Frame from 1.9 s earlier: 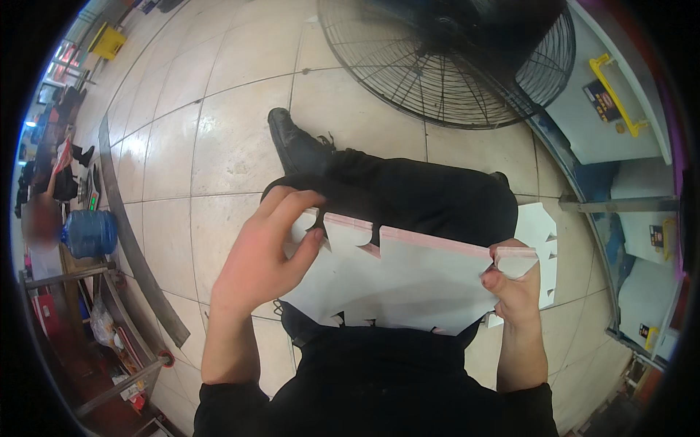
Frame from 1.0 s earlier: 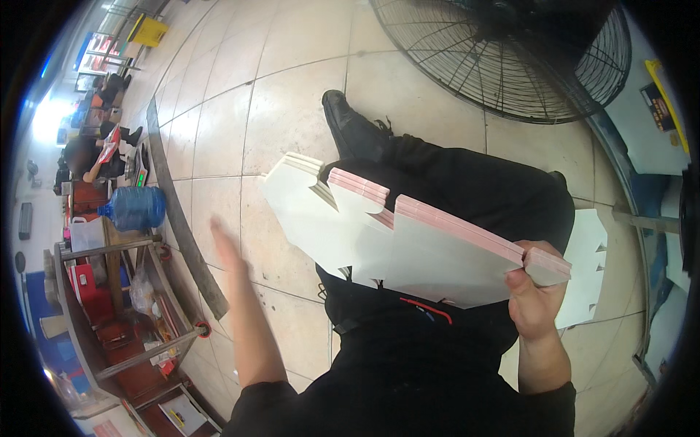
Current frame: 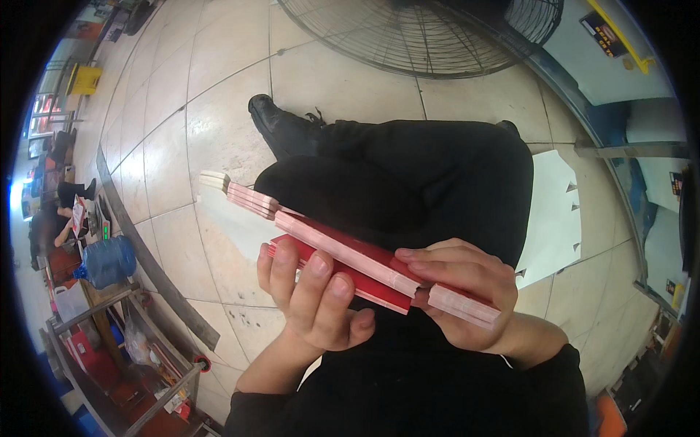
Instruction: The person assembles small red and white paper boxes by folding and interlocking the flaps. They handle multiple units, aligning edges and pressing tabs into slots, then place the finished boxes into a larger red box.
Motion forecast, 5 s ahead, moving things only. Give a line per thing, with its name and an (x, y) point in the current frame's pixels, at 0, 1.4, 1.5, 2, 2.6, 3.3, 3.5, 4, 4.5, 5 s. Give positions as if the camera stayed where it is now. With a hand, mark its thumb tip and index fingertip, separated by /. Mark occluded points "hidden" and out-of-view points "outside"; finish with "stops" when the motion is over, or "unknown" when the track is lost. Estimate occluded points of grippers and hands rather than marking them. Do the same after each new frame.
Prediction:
left hand: (362, 317)/(347, 271) (355, 344)/(338, 269) (354, 344)/(339, 269) (351, 336)/(340, 264) (372, 353)/(333, 245) (362, 341)/(335, 251) (359, 341)/(335, 253) (355, 338)/(335, 253) (343, 340)/(323, 273) (370, 337)/(348, 247)

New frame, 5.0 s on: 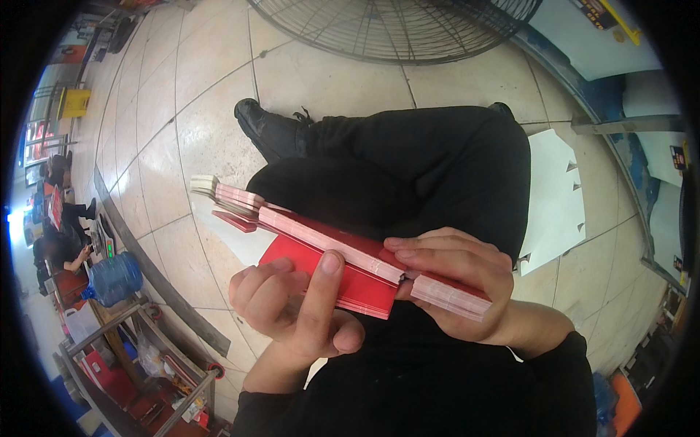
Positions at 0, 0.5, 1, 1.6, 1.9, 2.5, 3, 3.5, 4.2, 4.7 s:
left hand: (362, 342)/(334, 252) (356, 343)/(334, 255) (355, 340)/(334, 257) (349, 342)/(331, 262) (350, 342)/(330, 260) (351, 340)/(332, 260) (347, 341)/(331, 272) (360, 348)/(343, 261) (357, 341)/(345, 260) (352, 337)/(346, 264)

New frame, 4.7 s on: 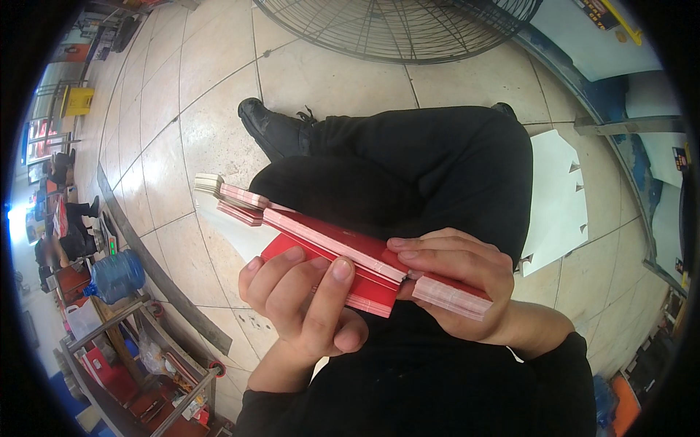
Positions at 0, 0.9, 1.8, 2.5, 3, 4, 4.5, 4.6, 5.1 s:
left hand: (352, 334)/(347, 261) (349, 339)/(344, 265) (345, 349)/(327, 283) (358, 342)/(350, 266) (375, 336)/(350, 265) (369, 260)/(307, 216) (366, 260)/(296, 217) (364, 258)/(295, 216) (368, 263)/(295, 219)
right hand: (396, 295)/(400, 255) (395, 300)/(400, 258) (395, 302)/(397, 259) (396, 299)/(401, 259) (402, 294)/(404, 254) (383, 284)/(382, 241) (373, 287)/(377, 244) stops

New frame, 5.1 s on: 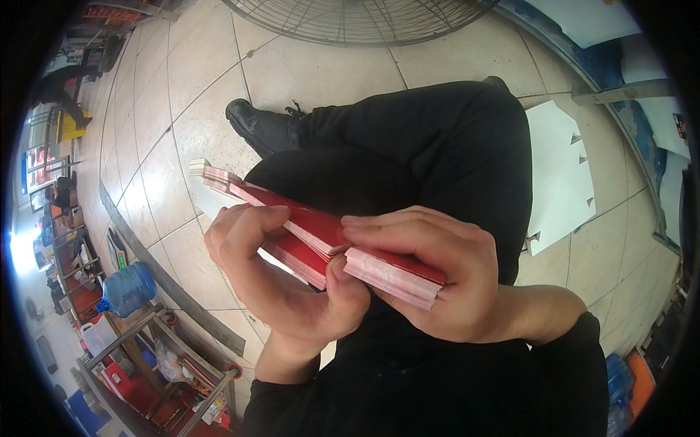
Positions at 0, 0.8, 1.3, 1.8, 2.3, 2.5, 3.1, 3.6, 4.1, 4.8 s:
left hand: (349, 253)/(272, 213) (331, 261)/(264, 222) (348, 269)/(312, 263) (350, 269)/(298, 255) (376, 262)/(348, 255) (382, 264)/(349, 253) (386, 273)/(347, 259) (393, 285)/(347, 269) (393, 287)/(347, 269) (393, 280)/(347, 263)
right hand: (359, 280)/(355, 235) (354, 273)/(349, 225) (361, 274)/(358, 230) (372, 286)/(367, 250) (391, 274)/(383, 241) (387, 272)/(382, 240) (383, 277)/(384, 246) stops

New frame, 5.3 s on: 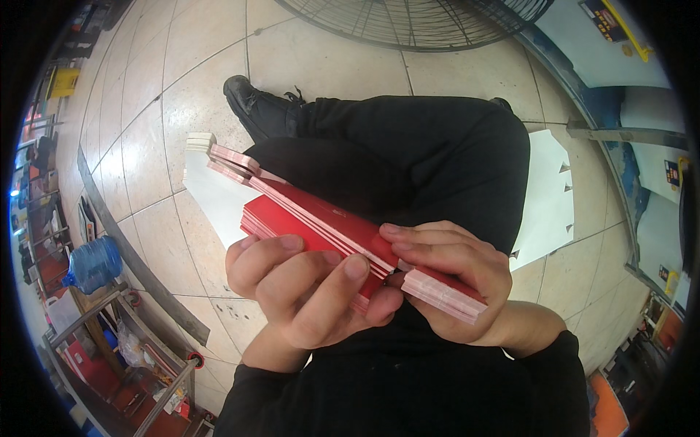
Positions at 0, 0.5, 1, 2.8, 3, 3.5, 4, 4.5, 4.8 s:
left hand: (405, 289)/(362, 268) (405, 290)/(362, 269) (407, 285)/(360, 265) (405, 284)/(370, 272) (405, 286)/(368, 270) (403, 283)/(367, 270) (403, 284)/(367, 271) (396, 274)/(353, 281) (404, 284)/(363, 284)

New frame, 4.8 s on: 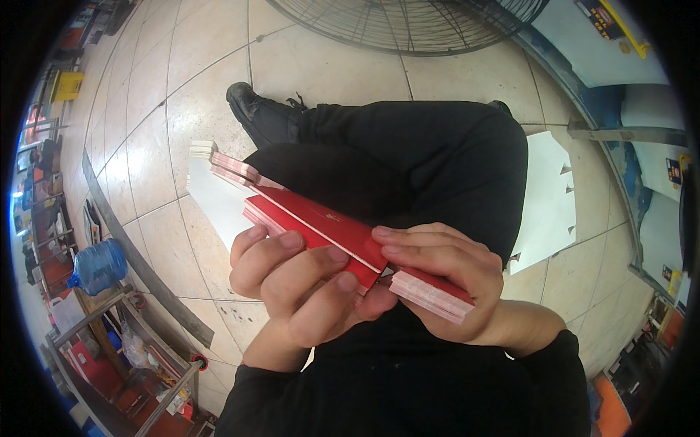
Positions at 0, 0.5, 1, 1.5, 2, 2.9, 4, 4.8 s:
stack of red and white box blanks: (318, 228) (319, 230) (320, 227) (345, 209) (345, 215) (353, 201) (486, 251) (503, 194)
left hand: (399, 285)/(358, 284) (402, 293)/(365, 281) (402, 289)/(365, 281) (356, 225)/(331, 191) (366, 103)/(362, 89) (211, 170)/(178, 140) (467, 404)/(491, 307) (442, 200)/(419, 152)
right hand: (384, 284)/(389, 248) (384, 288)/(390, 251) (384, 286)/(390, 249) (370, 241)/(374, 199) (371, 118)/(373, 116) (394, 143)/(386, 134) (603, 181)/(524, 176) (588, 213)/(574, 197)

